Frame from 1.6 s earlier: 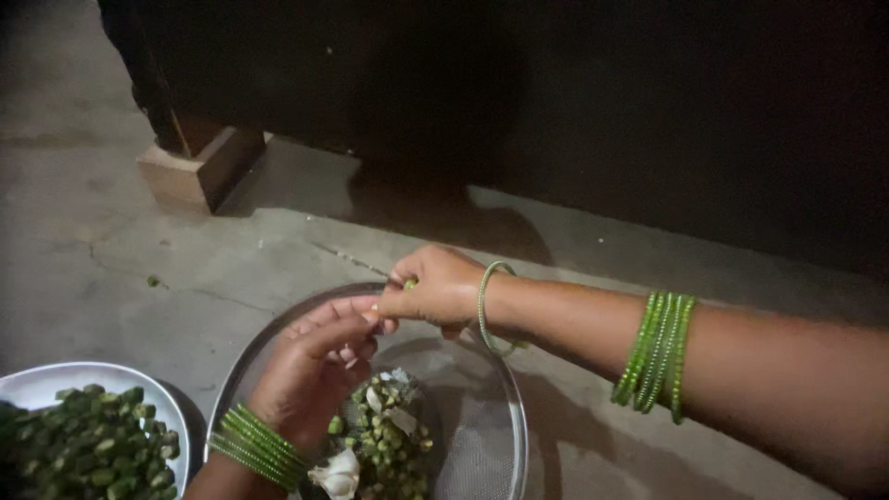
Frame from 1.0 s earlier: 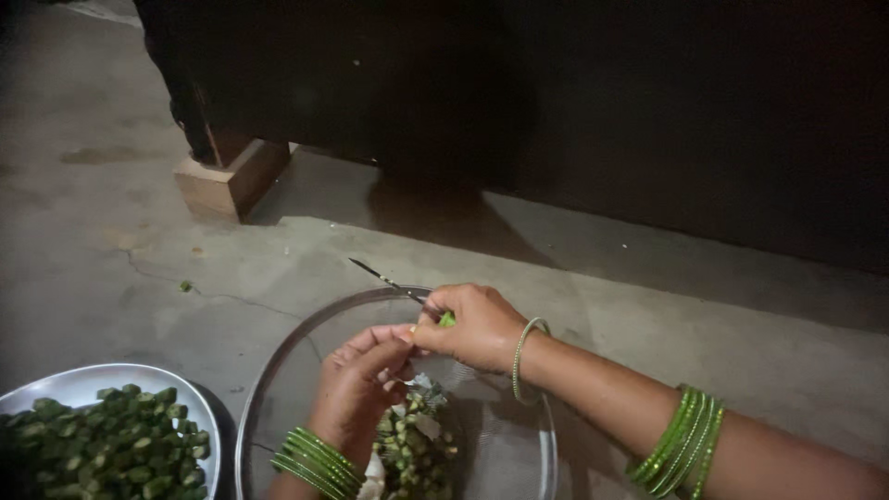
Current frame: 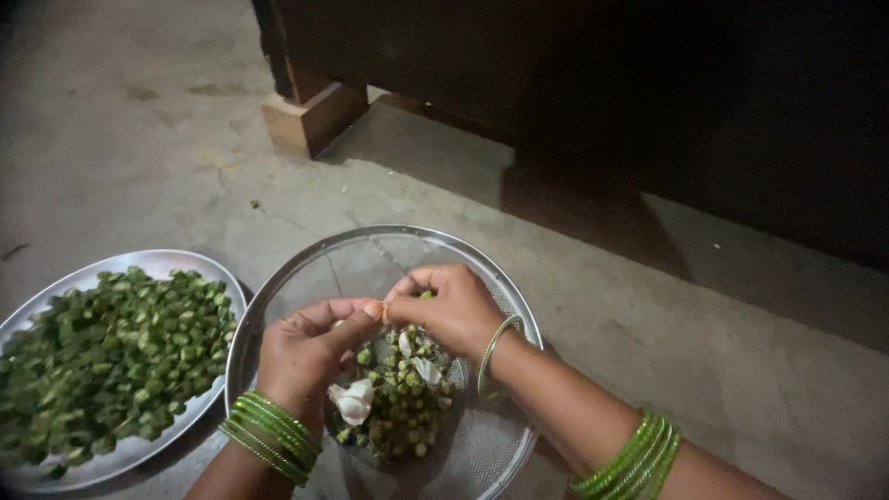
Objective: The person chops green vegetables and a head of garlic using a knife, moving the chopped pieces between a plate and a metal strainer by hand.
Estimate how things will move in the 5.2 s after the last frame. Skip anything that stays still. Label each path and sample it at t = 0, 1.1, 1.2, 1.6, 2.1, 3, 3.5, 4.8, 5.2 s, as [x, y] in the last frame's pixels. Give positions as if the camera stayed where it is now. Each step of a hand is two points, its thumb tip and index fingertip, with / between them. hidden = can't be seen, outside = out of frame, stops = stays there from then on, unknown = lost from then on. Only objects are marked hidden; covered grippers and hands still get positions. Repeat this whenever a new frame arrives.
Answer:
knife with green handle: [425, 293] [410, 293] [410, 290] [408, 288] [423, 284] [446, 294] [380, 327] [425, 307] [422, 302]
garlic clove: [382, 310] [366, 309] [366, 305] [365, 303] [371, 308] hidden hidden hidden hidden
left hand: [370, 314]/[376, 310] [352, 327]/[370, 308] [348, 325]/[368, 312] [353, 322]/[366, 303] [347, 323]/[367, 301] [312, 308]/[334, 313] [320, 301]/[351, 305] [353, 330]/[373, 331] [348, 327]/[367, 329]
right hand: [387, 310]/[390, 307] [371, 304]/[373, 310] [374, 304]/[376, 307] [361, 300]/[368, 300] [376, 289]/[383, 295] [411, 316]/[421, 293] [335, 350]/[350, 324] [366, 326]/[372, 317] [365, 303]/[370, 303]

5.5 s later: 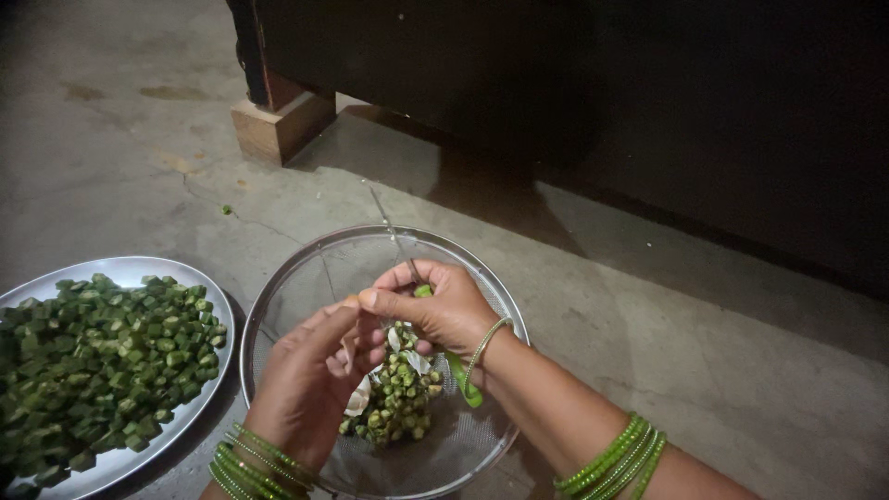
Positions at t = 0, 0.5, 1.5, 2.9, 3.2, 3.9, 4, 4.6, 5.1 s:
knife with green handle: [421, 289] [418, 293] [416, 293] [421, 297] [422, 298] [413, 304] [410, 308] [429, 299] [437, 296]
garlic clove: [360, 299] [359, 305] [367, 304] [371, 309] [374, 320] [368, 312] [366, 315] [384, 307] [390, 302]
left hand: [342, 312]/[363, 307] [346, 311]/[359, 304] [348, 319]/[362, 298] [355, 325]/[368, 318] [357, 335]/[370, 332] [357, 326]/[373, 327] [356, 326]/[374, 323] [364, 327]/[381, 331] [353, 329]/[361, 339]
right hand: [367, 295]/[378, 298] [366, 305]/[368, 303] [382, 301]/[382, 309] [377, 308]/[377, 307] [384, 318]/[378, 313] [380, 313]/[382, 306] [377, 318]/[378, 313] [391, 301]/[386, 307] [399, 301]/[396, 306]

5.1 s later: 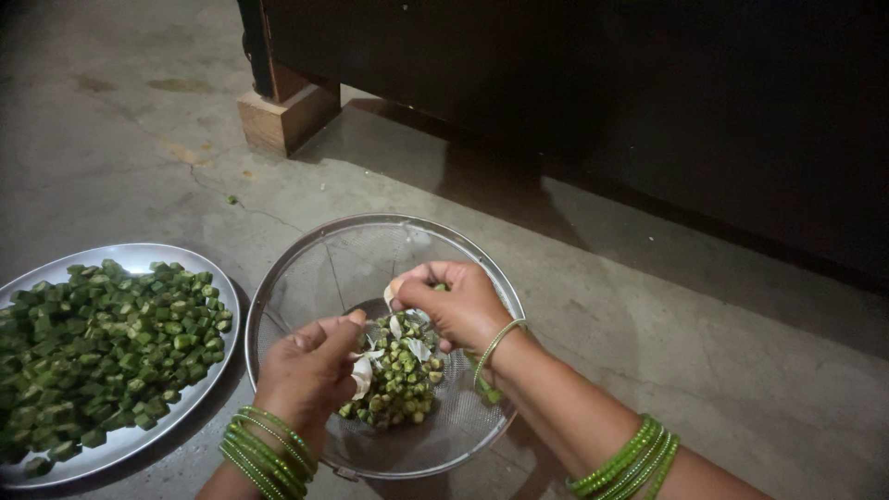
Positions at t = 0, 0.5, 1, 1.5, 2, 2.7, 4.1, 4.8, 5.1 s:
knife with green handle: [438, 286] [420, 295] [425, 295] [419, 295] [439, 289] [381, 322] [405, 320] [414, 305] [421, 300]
garlic clove: [392, 292] [376, 307] [376, 305] [369, 304] [367, 303] hidden hidden hidden hidden
garlic clove: hidden hidden hidden hidden hidden hidden [364, 333] [376, 317] [376, 316]
left hand: [355, 319]/[363, 329] [367, 318]/[373, 323] [360, 320]/[370, 317] [357, 315]/[364, 316] [358, 316]/[367, 321] [340, 324]/[366, 308] [359, 332]/[376, 313] [360, 324]/[374, 323] [361, 323]/[380, 335]
right hand: [400, 290]/[397, 296] [386, 307]/[389, 309] [382, 299]/[382, 306] [374, 302]/[382, 295] [399, 290]/[398, 297] [342, 345]/[350, 334] [373, 338]/[379, 323] [379, 318]/[382, 305] [381, 311]/[375, 305]

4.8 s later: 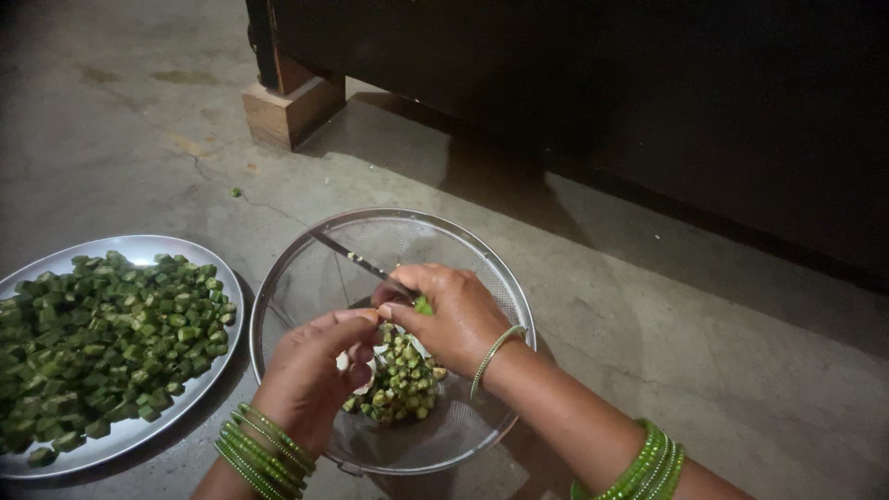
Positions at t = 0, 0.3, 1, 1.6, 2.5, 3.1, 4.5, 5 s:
garlic clove: [379, 312] [380, 311] [377, 324] [375, 317] [363, 297] [359, 302] [372, 300] [371, 301]
left hand: [363, 319]/[378, 319] [364, 318]/[384, 331] [376, 328]/[381, 354] [361, 319]/[384, 343] [345, 300]/[352, 332] [341, 302]/[347, 334] [358, 308]/[370, 311] [353, 307]/[357, 318]
right hand: [383, 314]/[386, 301] [385, 307]/[378, 300] [380, 321]/[380, 311] [384, 312]/[377, 309] [378, 289]/[367, 291] [368, 308]/[367, 297] [379, 298]/[381, 296] [377, 309]/[376, 298]

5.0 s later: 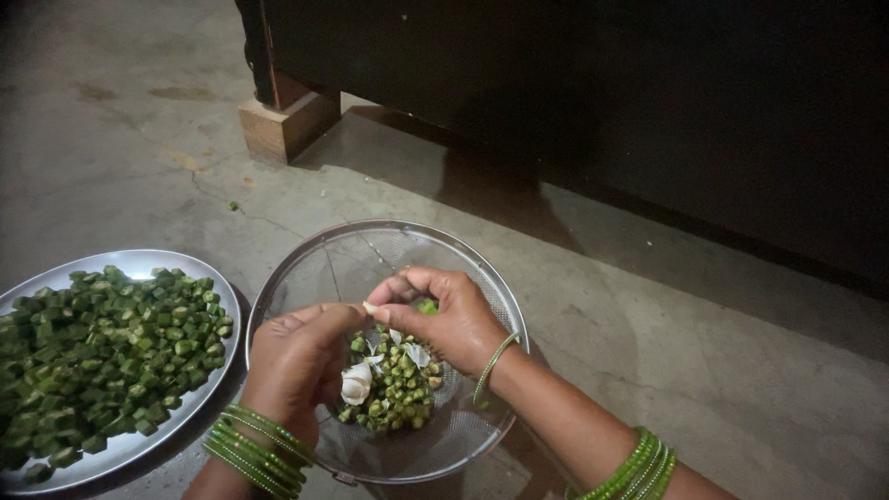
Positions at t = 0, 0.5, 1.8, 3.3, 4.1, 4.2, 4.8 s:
knife with green handle: [425, 303] [424, 299] [450, 290] [430, 303] [438, 302] [438, 301] [431, 309]
garlic clove: [369, 307] [367, 309] [403, 287] [371, 313] [381, 310] [379, 311] [387, 320]
left hand: [352, 314]/[356, 325] [343, 312]/[357, 316] [360, 330]/[360, 342] [361, 313]/[369, 319] [362, 315]/[375, 317] [362, 315]/[373, 319] [378, 323]/[378, 330]
right hand: [375, 315]/[374, 305] [375, 315]/[372, 305] [398, 291]/[403, 281] [381, 319]/[386, 311] [399, 312]/[394, 302] [398, 313]/[393, 305] [391, 316]/[391, 319]

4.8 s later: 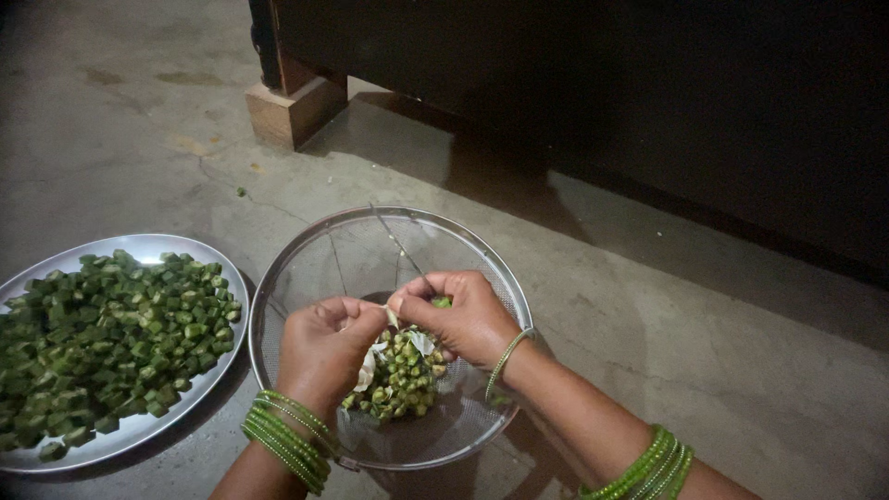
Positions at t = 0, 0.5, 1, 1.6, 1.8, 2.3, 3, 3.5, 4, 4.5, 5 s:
knife with green handle: [436, 299] [452, 292] [445, 291] [437, 290] [445, 285] [406, 320] [438, 291] [441, 287] [431, 315] [405, 323] [412, 324]
garlic clove: [392, 310] [401, 291] [393, 295] [383, 292] [358, 291] [342, 293] [366, 289] [383, 287] [367, 288] [367, 293] [376, 296]
left hand: [382, 312]/[383, 320] [368, 315]/[364, 327] [384, 305]/[391, 317] [373, 297]/[383, 322] [358, 290]/[372, 305] [336, 286]/[353, 294] [349, 299]/[374, 295] [367, 291]/[387, 284] [365, 296]/[375, 294] [357, 306]/[362, 289] [360, 306]/[374, 300]
right hand: [395, 305]/[395, 308] [412, 284]/[405, 283] [401, 287]/[400, 289] [392, 293]/[393, 295] [395, 279]/[404, 282] [360, 340]/[367, 326] [393, 284]/[394, 282] [398, 278]/[399, 276] [410, 280]/[396, 306] [378, 277]/[391, 331] [382, 282]/[405, 331]

